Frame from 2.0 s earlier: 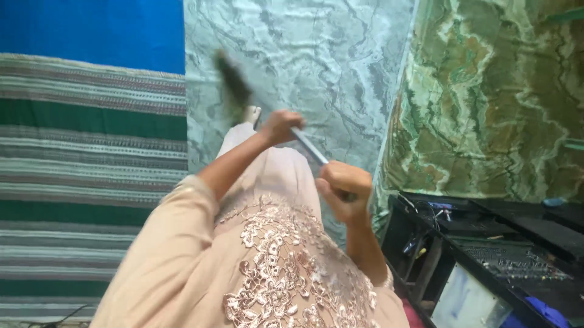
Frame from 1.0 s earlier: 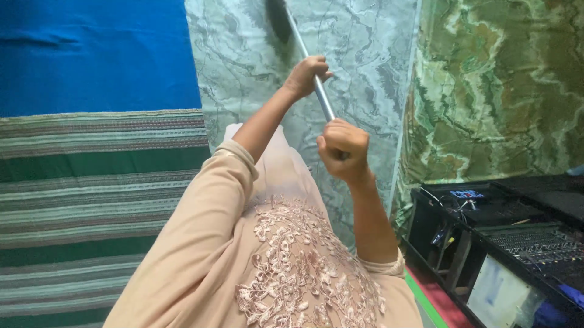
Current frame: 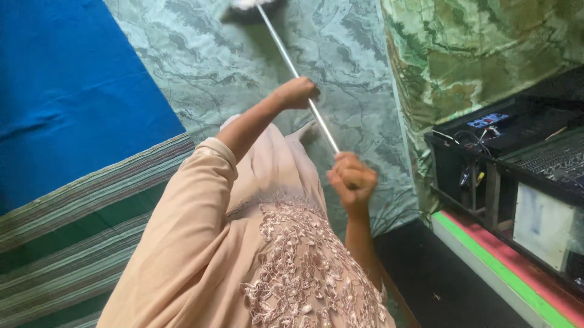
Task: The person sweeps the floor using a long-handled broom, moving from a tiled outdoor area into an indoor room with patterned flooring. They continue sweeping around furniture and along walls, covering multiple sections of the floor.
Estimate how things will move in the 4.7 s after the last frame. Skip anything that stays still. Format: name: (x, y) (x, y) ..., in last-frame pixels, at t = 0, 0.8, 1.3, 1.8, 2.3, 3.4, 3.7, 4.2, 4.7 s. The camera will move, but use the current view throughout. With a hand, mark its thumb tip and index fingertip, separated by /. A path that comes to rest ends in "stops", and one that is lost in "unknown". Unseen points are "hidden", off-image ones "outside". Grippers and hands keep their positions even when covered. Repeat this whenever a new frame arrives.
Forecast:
long-handled broom: (294, 75) (437, 154) (389, 53) outside outside outside outside outside outside
left hand: (310, 103)/(314, 103) (428, 178)/(425, 178) (380, 88)/(383, 87) (411, 10)/(416, 10) outside outside outside outside outside
right hand: (328, 171)/(346, 193) (496, 224)/(502, 215) (473, 141)/(476, 131) (497, 3)/outside outside outside outside outside outside

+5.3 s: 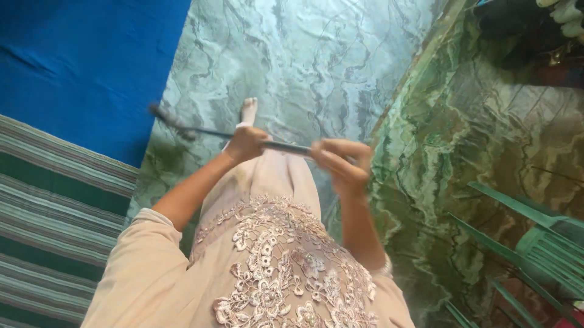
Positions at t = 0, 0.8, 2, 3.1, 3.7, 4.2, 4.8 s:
long-handled broom: (239, 138) outside (452, 62) outside outside outside outside
left hand: (268, 144)/(262, 144) (350, 9)/(334, 10) (407, 121)/(413, 122) (490, 71)/(492, 74) outside outside outside
right hand: (321, 158)/(323, 166) outside/(335, 18) outside outside outside outside outside

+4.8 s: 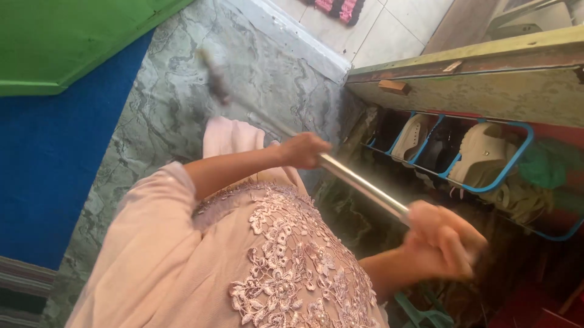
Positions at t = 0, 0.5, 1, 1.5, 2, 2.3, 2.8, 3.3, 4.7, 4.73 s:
long-handled broom: (297, 143) (336, 118) (352, 168) (369, 158) (330, 125) (227, 105) (362, 28) outside outside outside
left hand: (316, 160)/(323, 157) (347, 144)/(348, 142) (360, 190)/(360, 193) (370, 183)/(368, 180) (347, 153)/(362, 149) (260, 123)/(261, 121) (365, 81)/(363, 83) (331, 11)/(328, 8) outside outside
right hand: (449, 243)/(429, 236) (355, 188)/(366, 212) (415, 291)/(427, 303) (383, 279)/(394, 297) (459, 271)/(448, 285) (348, 157)/(330, 145) (428, 87)/(442, 109) outside outside outside

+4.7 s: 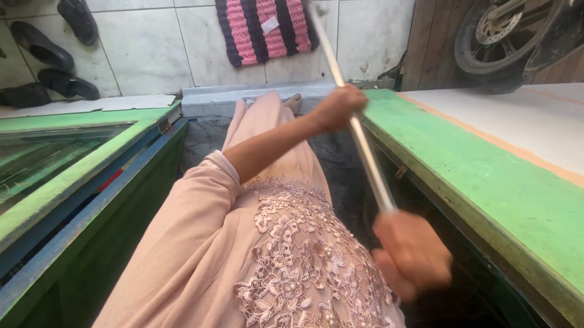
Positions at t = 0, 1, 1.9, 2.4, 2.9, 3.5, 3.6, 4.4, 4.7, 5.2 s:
long-handled broom: (343, 89) (360, 123) (343, 100) (320, 90) (332, 108) (349, 118) (258, 105) (169, 109) (182, 54) outside
left hand: (358, 106)/(359, 114) (362, 151)/(368, 151) (340, 122)/(340, 126) (324, 121)/(329, 123) (343, 141)/(340, 144) (349, 145)/(353, 147) (277, 128)/(278, 122) (217, 113)/(219, 108) (250, 72)/(247, 70) (236, 29)/(235, 23)
right hand: (380, 258)/(387, 265) (466, 272)/(468, 281) (423, 215)/(418, 220) (406, 201)/(404, 215) (445, 253)/(430, 254) (451, 296)/(449, 288) (359, 173)/(355, 174) (210, 157)/(226, 163) (154, 156)/(199, 169) outside/(245, 20)

